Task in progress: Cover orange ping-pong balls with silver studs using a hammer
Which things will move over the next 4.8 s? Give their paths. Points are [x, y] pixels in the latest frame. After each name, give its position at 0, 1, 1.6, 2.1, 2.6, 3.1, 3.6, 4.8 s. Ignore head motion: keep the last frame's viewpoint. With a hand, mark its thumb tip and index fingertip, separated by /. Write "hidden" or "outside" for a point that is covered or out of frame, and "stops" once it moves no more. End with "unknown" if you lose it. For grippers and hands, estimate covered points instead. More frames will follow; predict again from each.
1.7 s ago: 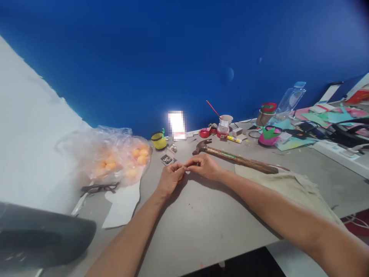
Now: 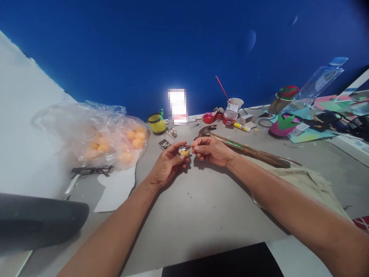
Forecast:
orange ping-pong ball with silver studs: [184, 152] [182, 151] [184, 153] [185, 156] [186, 157] [185, 158] [186, 161] [183, 155]
silver stud: [193, 146] [195, 143] [194, 144] [191, 152] [190, 155] [189, 156] [189, 160] [186, 155]
left hand: [188, 157]/[186, 144] [185, 154]/[183, 143] [190, 157]/[185, 146] [193, 162]/[188, 148] [193, 162]/[191, 151] [193, 161]/[190, 152] [193, 163]/[191, 158] [184, 163]/[184, 152]
right hand: [194, 149]/[195, 147] [196, 145]/[198, 145] [196, 147]/[196, 145] [192, 155]/[193, 153] [190, 159]/[191, 156] [188, 159]/[191, 156] [189, 162]/[190, 160] [181, 157]/[187, 159]

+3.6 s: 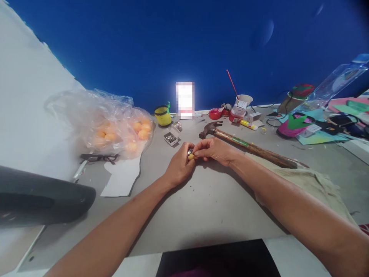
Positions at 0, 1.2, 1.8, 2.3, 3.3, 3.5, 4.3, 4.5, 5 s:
left hand: [197, 157]/[195, 152] [188, 156]/[189, 146] [188, 154]/[189, 144] [192, 152]/[189, 145] [193, 155]/[190, 145] [193, 152]/[190, 145] [192, 149]/[193, 147] [190, 148]/[192, 147] [189, 146]/[192, 145]
right hand: [193, 155]/[194, 154] [186, 150]/[192, 152] [186, 149]/[191, 150] [188, 148]/[194, 151] [186, 154]/[195, 156] [186, 151]/[194, 155] [190, 148]/[195, 152] [190, 152]/[195, 153] [190, 156]/[195, 155]

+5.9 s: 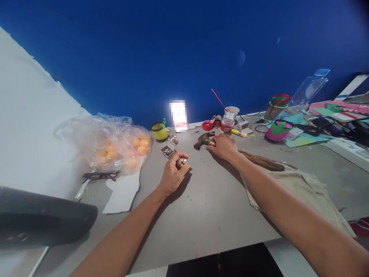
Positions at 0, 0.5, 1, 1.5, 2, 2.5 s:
claw hammer with wooden handle: [235, 152] [236, 152] [237, 148] [222, 141] [220, 145] [218, 143]
left hand: [190, 166]/[188, 160] [191, 167]/[189, 157] [186, 163]/[183, 154] stops
right hand: [209, 145]/[213, 144] [209, 144]/[213, 142] [209, 146]/[210, 143] [201, 141]/[204, 140] [199, 145]/[200, 148] [199, 145]/[197, 145]

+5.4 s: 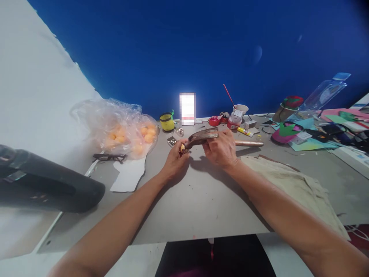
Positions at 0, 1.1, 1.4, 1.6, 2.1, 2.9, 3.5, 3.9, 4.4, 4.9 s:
orange ping-pong ball with silver studs: [184, 148] [187, 155] [169, 145] hidden hidden hidden hidden [185, 150] [186, 155] [187, 147]
claw hammer with wooden handle: [224, 140] [239, 150] stops
left hand: [188, 156]/[191, 144] [189, 160]/[193, 153] [180, 143]/[177, 148] [171, 141]/[173, 142] [172, 143]/[172, 144] [167, 136]/[169, 138] [167, 134]/[169, 133] [190, 151]/[192, 148] [195, 157]/[194, 151] [192, 148]/[191, 142]
right hand: [205, 140]/[202, 139] [211, 139]/[212, 138] [210, 139]/[210, 140] [210, 139]/[210, 140] [209, 140]/[209, 142] [208, 142]/[208, 144] [209, 142]/[208, 144] [194, 149]/[192, 152] [195, 149]/[195, 153] [197, 146]/[199, 147]

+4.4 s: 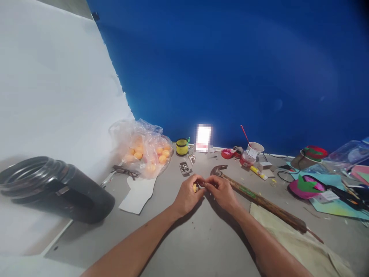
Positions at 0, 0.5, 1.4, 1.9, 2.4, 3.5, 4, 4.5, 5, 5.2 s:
orange ping-pong ball with silver studs: [195, 187] [198, 179] [201, 181] [202, 180] [200, 180] [203, 182] stops
left hand: [204, 191]/[204, 185] [203, 182]/[202, 174] [204, 184]/[201, 175] [206, 186]/[203, 176] [205, 183]/[203, 173] [207, 184]/[199, 177] [210, 191]/[204, 179] stops
right hand: [205, 183]/[205, 187] [208, 181]/[209, 181] [212, 182]/[212, 180] [212, 183]/[212, 180] [211, 182]/[212, 181] [211, 183]/[212, 181] [209, 185]/[210, 183] stops

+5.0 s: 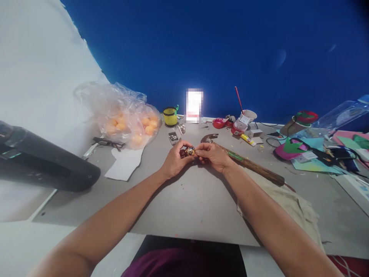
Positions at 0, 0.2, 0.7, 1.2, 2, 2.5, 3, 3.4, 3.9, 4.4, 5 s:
left hand: [198, 158]/[192, 148] [198, 158]/[192, 149] [198, 158]/[190, 149] [198, 157]/[190, 149] [196, 156]/[189, 146] [195, 157]/[189, 148] [197, 156]/[189, 148] [197, 153]/[189, 147] [200, 157]/[188, 147] [198, 156]/[189, 146] [194, 150]/[189, 146]

